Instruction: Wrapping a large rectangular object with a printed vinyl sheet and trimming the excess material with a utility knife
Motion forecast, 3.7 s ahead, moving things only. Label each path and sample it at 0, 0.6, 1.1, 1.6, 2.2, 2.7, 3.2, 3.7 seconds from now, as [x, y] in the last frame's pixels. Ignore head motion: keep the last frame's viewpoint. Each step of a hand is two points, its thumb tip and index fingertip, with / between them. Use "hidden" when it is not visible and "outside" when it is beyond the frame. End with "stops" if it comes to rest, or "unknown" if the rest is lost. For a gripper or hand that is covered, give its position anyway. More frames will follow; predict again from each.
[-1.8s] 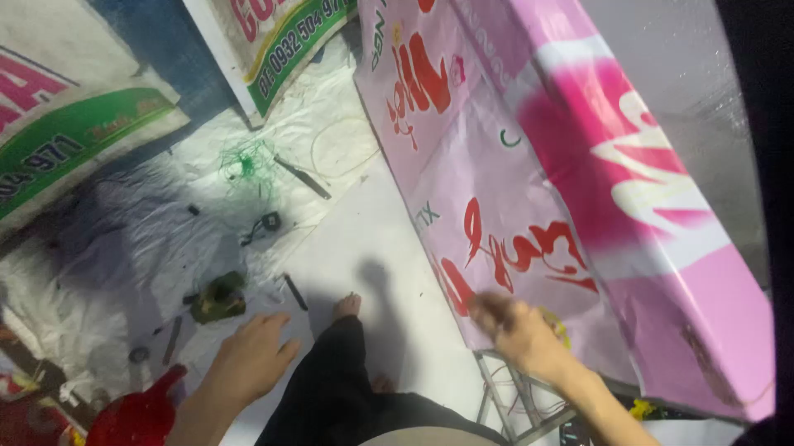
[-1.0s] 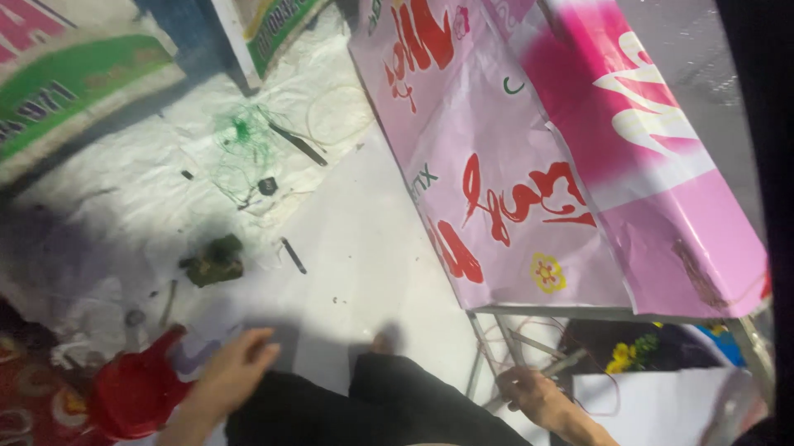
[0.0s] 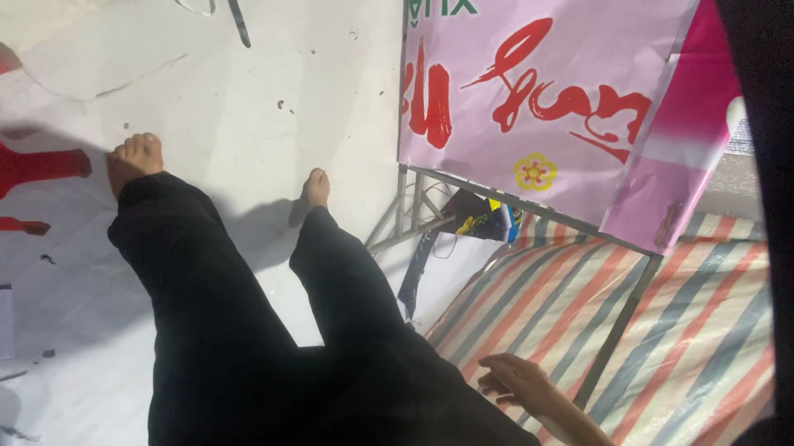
pink printed vinyl banner: [558, 99] [558, 99] [558, 99] [558, 99] [558, 99] [582, 63] [598, 78] [589, 70]
left hand: [85, 206]/[83, 196] [16, 181]/[11, 179] [8, 175]/outside [773, 359]/[781, 355] outside [624, 149]/[606, 154] [619, 177]/[606, 171] [596, 189]/[582, 180]
right hand: [492, 359]/[479, 367] [494, 341]/[481, 346] [530, 293]/[511, 286] [700, 284]/[663, 265] [648, 224]/[651, 224] [684, 188]/[656, 196] [693, 192]/[683, 207] [685, 194]/[673, 188]

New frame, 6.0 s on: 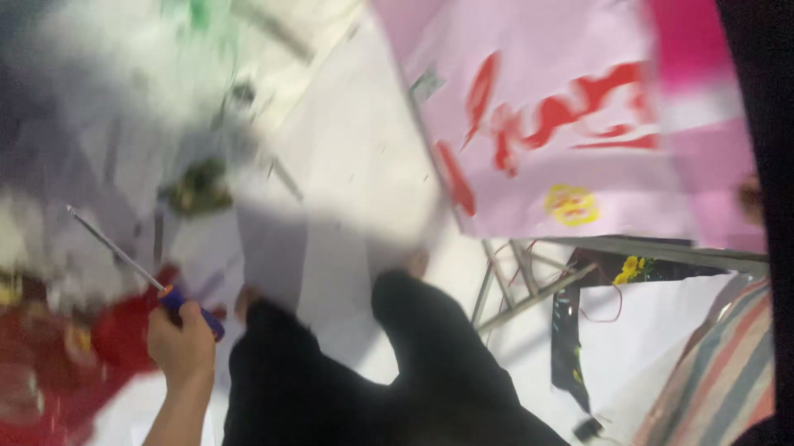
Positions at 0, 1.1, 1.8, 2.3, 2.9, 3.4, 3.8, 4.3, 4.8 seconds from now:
pink printed vinyl banner: [571, 111] outside outside outside outside hidden outside outside outside
blue and orange screwdriver: [167, 294] outside outside outside outside outside outside outside outside
left hand: [187, 306]/[178, 310] outside outside outside outside outside outside outside outside
right hand: outside/[779, 153] outside outside outside outside outside outside outside outside

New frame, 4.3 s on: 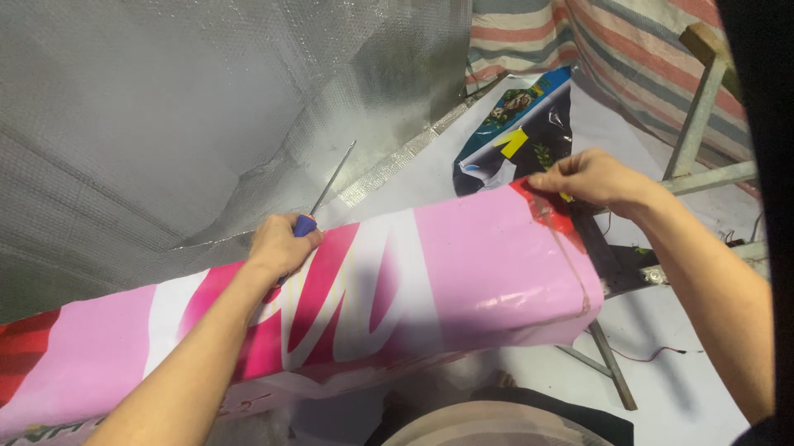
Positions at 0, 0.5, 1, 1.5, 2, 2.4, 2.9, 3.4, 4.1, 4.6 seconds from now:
pink printed vinyl banner: [310, 316] [315, 311] [322, 310] [288, 312] [273, 318] [274, 321] [278, 324] [258, 338] [269, 330] [261, 346]
blue and orange screwdriver: [309, 218] [308, 210] [320, 212] [378, 239] [375, 238] [375, 242] [373, 237] [371, 242] [369, 240] [367, 237]
left hand: [318, 235]/[309, 227] [317, 224]/[312, 221] [329, 230]/[320, 222] [379, 258]/[375, 242] [384, 253]/[372, 241] [388, 258]/[375, 249] [386, 253]/[376, 242] [385, 258]/[374, 250] [386, 253]/[372, 245] [381, 248]/[372, 242]
right hand: [533, 188]/[543, 197] [554, 166]/[560, 173] [548, 181]/[555, 182] [540, 195]/[546, 191] [545, 180]/[550, 179] [539, 189]/[544, 187] [548, 162]/[554, 162] [534, 190]/[540, 188] [513, 227]/[506, 214] [503, 229]/[501, 220]

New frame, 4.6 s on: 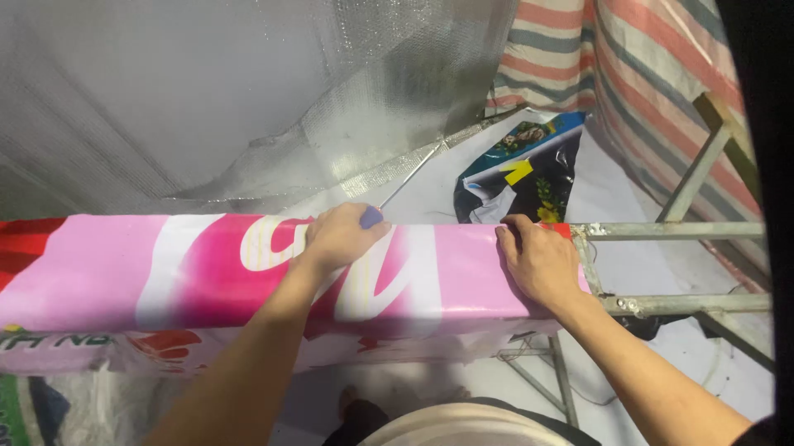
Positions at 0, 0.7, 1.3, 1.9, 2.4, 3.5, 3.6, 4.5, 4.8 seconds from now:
pink printed vinyl banner: [254, 291] [251, 289] [242, 287] [265, 285] [262, 293] [257, 285] [254, 287] [224, 282] [208, 287]
blue and orange screwdriver: [377, 212] [61, 207] [52, 181] [120, 174] [288, 195] [282, 184] [280, 183] [245, 149] [235, 145]
left hand: [389, 224]/[380, 219] [77, 231]/[75, 210] [71, 209]/[65, 195] [126, 192]/[114, 196] [296, 216]/[281, 219] [287, 213]/[279, 209] [290, 212]/[270, 211] [260, 184]/[249, 182] [252, 182]/[232, 190]
right hand: [505, 232]/[504, 225] [493, 224]/[500, 223] [487, 223]/[497, 228] [488, 217]/[499, 232] [487, 219]/[496, 226] [335, 202]/[341, 195] [329, 204]/[343, 204] [311, 182]/[318, 183] [304, 189]/[309, 193]

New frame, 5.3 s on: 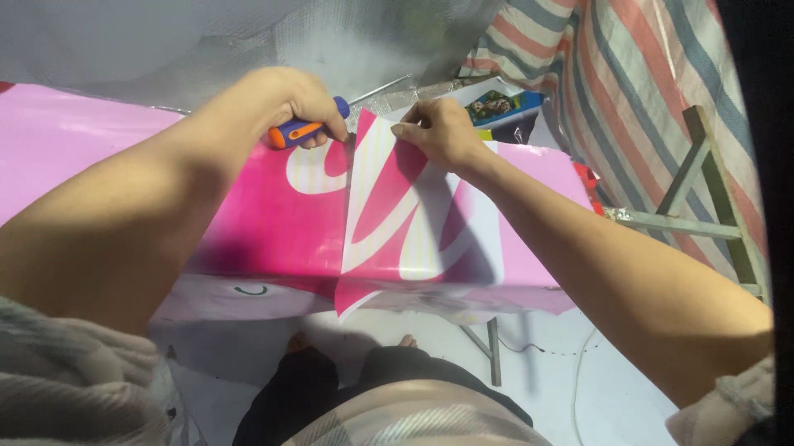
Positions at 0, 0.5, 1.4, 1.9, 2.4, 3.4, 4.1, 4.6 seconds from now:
pink printed vinyl banner: [298, 229] [291, 232] [290, 228] [284, 255] [298, 268] [303, 262] [294, 260] [292, 258]
blue and orange screwdriver: [342, 107] [336, 110] [328, 45] [279, 351] [317, 320] [328, 322] [329, 299] [327, 295]
left hand: [344, 139]/[334, 139] [362, 132]/[340, 134] [349, 76]/[335, 69] [313, 320]/[306, 323] [337, 290]/[331, 303] [363, 297]/[348, 310] [359, 267]/[349, 279] [357, 264]/[348, 276]
right hand: [396, 129]/[406, 133] [386, 143]/[394, 148] [347, 177]/[359, 182] [350, 186]/[359, 176] [359, 190]/[361, 176] [357, 189]/[362, 175] [360, 192]/[359, 173] [357, 188]/[356, 169]

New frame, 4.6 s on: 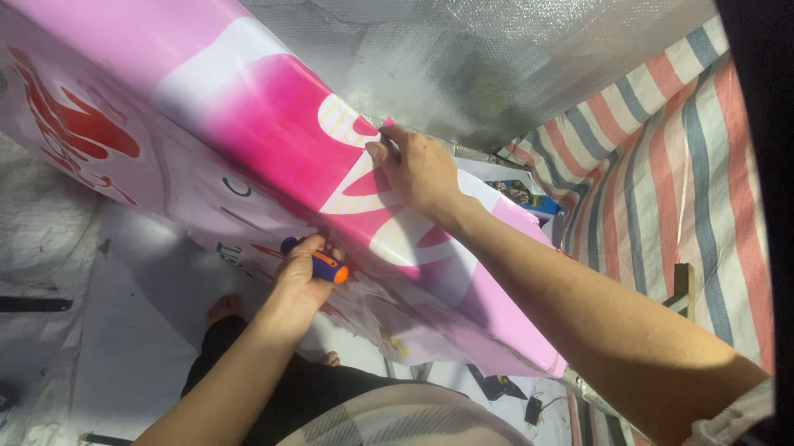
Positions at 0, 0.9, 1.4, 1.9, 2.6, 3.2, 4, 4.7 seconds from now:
pink printed vinyl banner: [279, 186] [274, 175] [275, 174] [277, 177] [273, 178] [272, 173] [271, 165] [267, 152]
blue and orange screwdriver: [289, 247] [261, 218] [252, 224] [239, 261] [287, 264] [282, 260] [183, 242] outside
left hand: [332, 234]/[318, 240] [280, 191]/[276, 195] [263, 201]/[261, 206] [261, 240]/[260, 245] [327, 253]/[327, 255] [325, 247]/[324, 250] [224, 226]/[217, 232] outside/[15, 2]

